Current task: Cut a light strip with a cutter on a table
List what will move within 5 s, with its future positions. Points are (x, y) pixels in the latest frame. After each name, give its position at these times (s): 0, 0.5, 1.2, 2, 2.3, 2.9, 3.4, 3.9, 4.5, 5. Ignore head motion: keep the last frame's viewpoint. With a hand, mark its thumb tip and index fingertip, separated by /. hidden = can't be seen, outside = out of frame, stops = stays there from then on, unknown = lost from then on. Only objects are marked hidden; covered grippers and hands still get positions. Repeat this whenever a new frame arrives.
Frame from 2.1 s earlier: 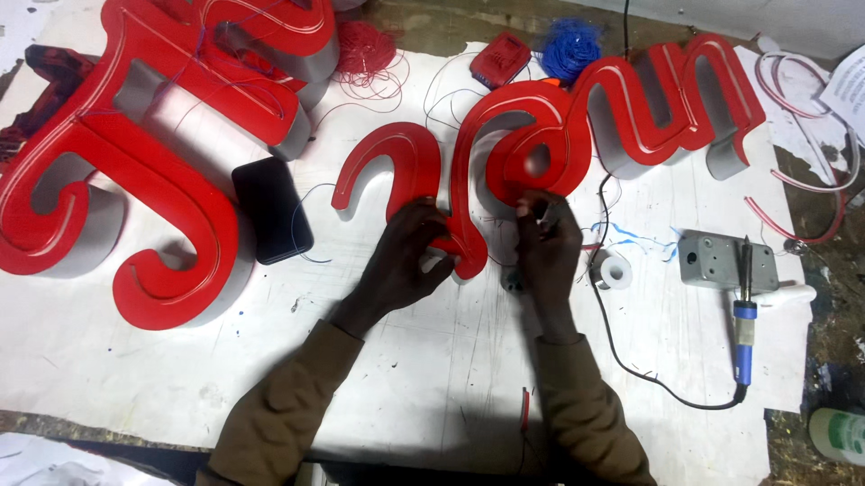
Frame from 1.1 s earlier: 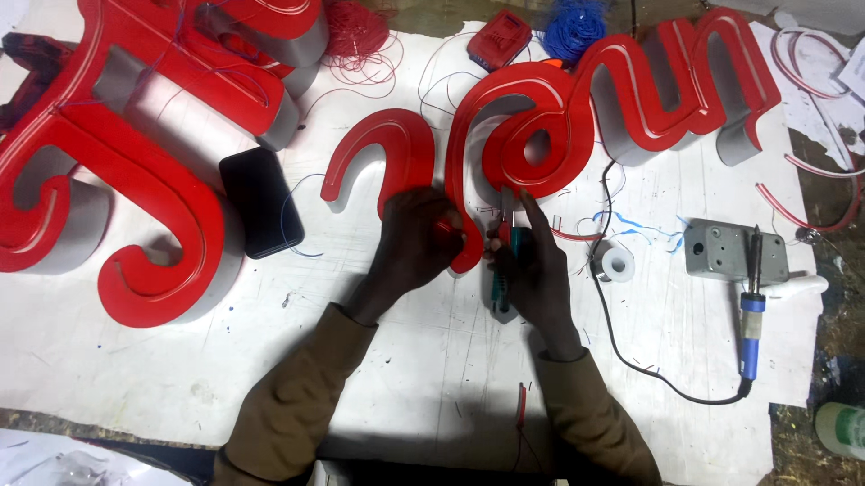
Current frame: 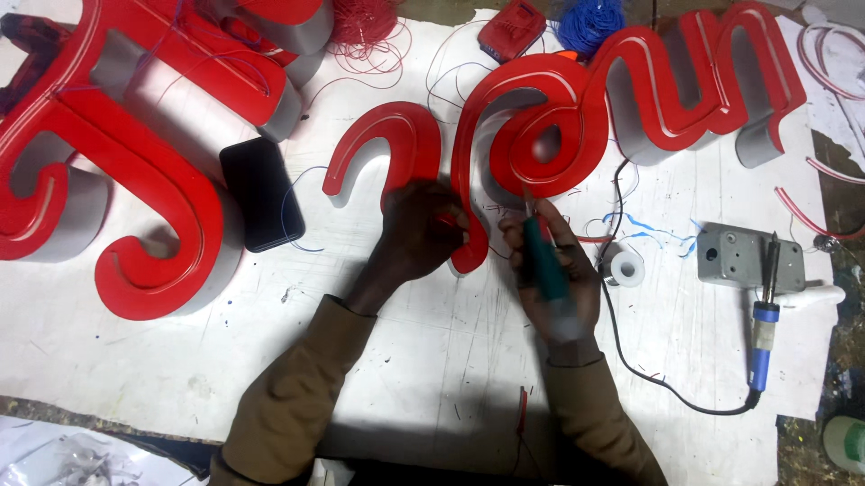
teal and grey utility cutter: (546, 263) (622, 261) (535, 201) (539, 198) (542, 195) (551, 192) (537, 197) (525, 187) (503, 176) (496, 158)
right hand: (549, 256)/(539, 203) (535, 244)/(551, 232) (472, 214)/(497, 232) (478, 211)/(499, 218) (478, 197)/(500, 220) (503, 200)/(505, 197) (489, 206)/(488, 205) (471, 193)/(494, 196) (471, 199)/(483, 164) (464, 179)/(477, 174)

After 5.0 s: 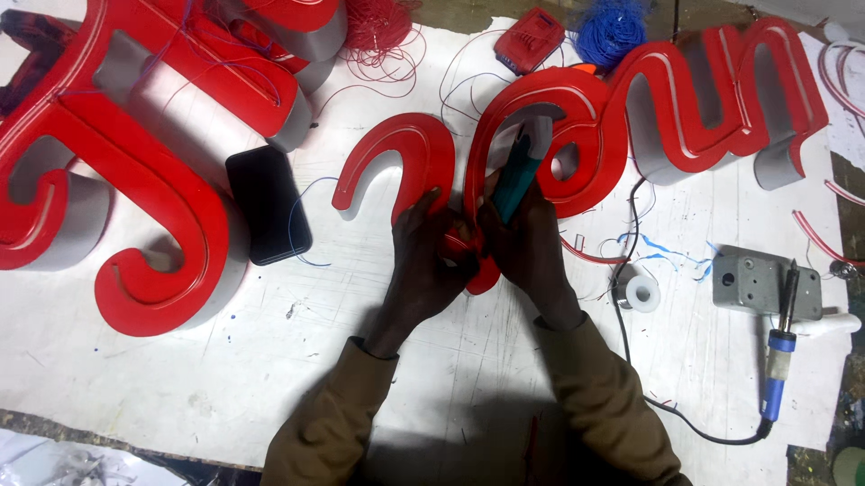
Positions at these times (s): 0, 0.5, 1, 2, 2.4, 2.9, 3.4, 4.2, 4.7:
teal and grey utility cutter: (516, 178) (518, 173) (511, 168) (558, 179) (521, 224) stops
red flexible light strip: (457, 240) (458, 240) (458, 240) (464, 242) (460, 242) (463, 245) (458, 243) (476, 234) (470, 240)
right hand: (482, 197)/(495, 192) (484, 189)/(491, 184) (482, 186)/(486, 177) (510, 194)/(517, 180) (490, 258)/(499, 246) stops

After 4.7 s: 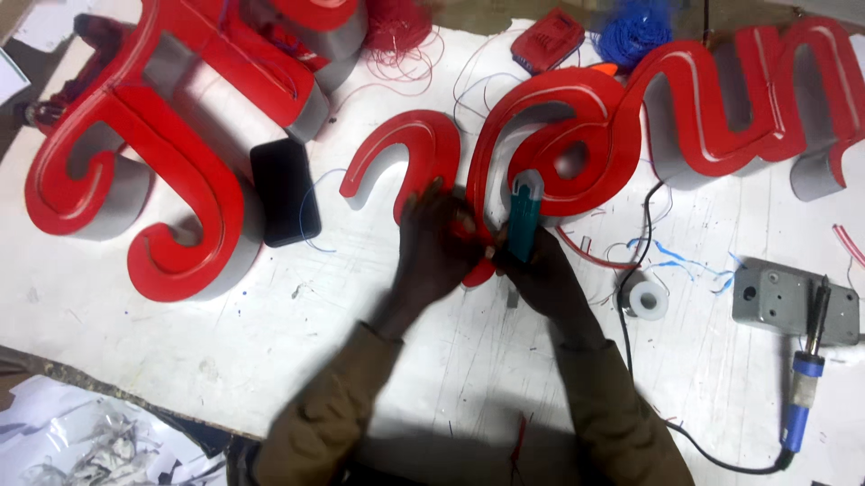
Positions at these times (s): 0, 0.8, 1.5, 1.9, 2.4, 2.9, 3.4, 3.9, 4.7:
teal and grey utility cutter: (523, 224) (541, 175) (518, 162) (512, 158) (513, 152) (509, 145) (500, 142) (508, 140) (516, 141)
left hand: (488, 252)/(469, 230) (479, 248)/(473, 241) (476, 251)/(471, 236) (471, 253)/(471, 237) (471, 248)/(470, 234) (474, 250)/(473, 235) (476, 247)/(470, 233) (480, 253)/(468, 238) (478, 258)/(469, 239)
right hand: (485, 248)/(496, 245) (505, 186)/(504, 175) (493, 178)/(491, 165) (491, 170)/(485, 163) (495, 167)/(489, 159) (491, 161)/(486, 155) (489, 155)/(483, 154) (494, 158)/(484, 154) (501, 155)/(492, 151)

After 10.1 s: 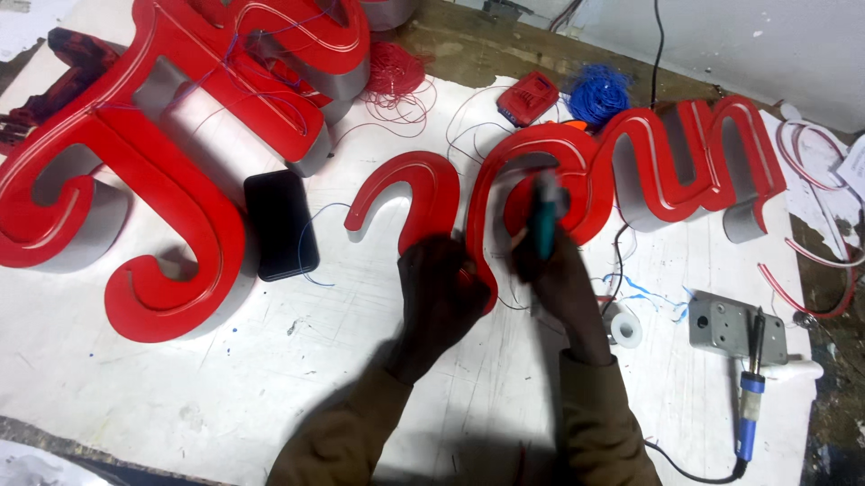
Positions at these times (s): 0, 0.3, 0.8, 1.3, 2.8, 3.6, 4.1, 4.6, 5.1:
teal and grey utility cutter: (543, 220) (513, 264) stops
right hand: (514, 245)/(518, 246) (487, 284)/(492, 278) (488, 290)/(492, 278) (483, 285)/(491, 280) stops

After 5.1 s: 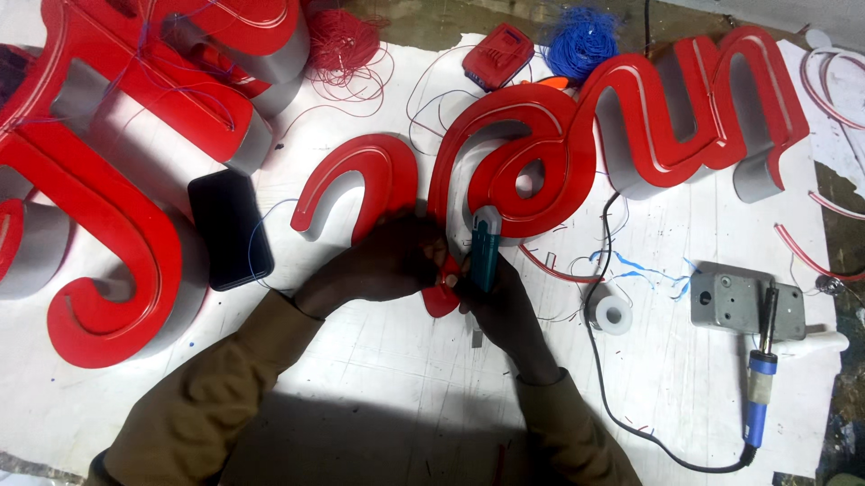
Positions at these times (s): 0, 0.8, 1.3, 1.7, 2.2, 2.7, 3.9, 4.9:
teal and grey utility cutter: (484, 257) (483, 256) (482, 260) (478, 256) (478, 253) (480, 251) (534, 250) (560, 274)
red flexible light strip: (445, 265) (445, 267) (443, 265) (431, 264) (426, 277) (426, 276) (426, 272) (443, 275)
left hand: (438, 279)/(443, 266) (444, 278)/(438, 273) (446, 275)/(443, 267) (428, 273)/(434, 267) (425, 289)/(436, 282) (432, 292)/(437, 268) (444, 281)/(446, 272) (457, 284)/(463, 272)
right hand: (447, 273)/(458, 274) (445, 274)/(459, 273) (447, 279)/(459, 277) (445, 276)/(460, 268) (443, 280)/(461, 268) (443, 278)/(462, 264) (496, 257)/(495, 230) (517, 274)/(540, 240)

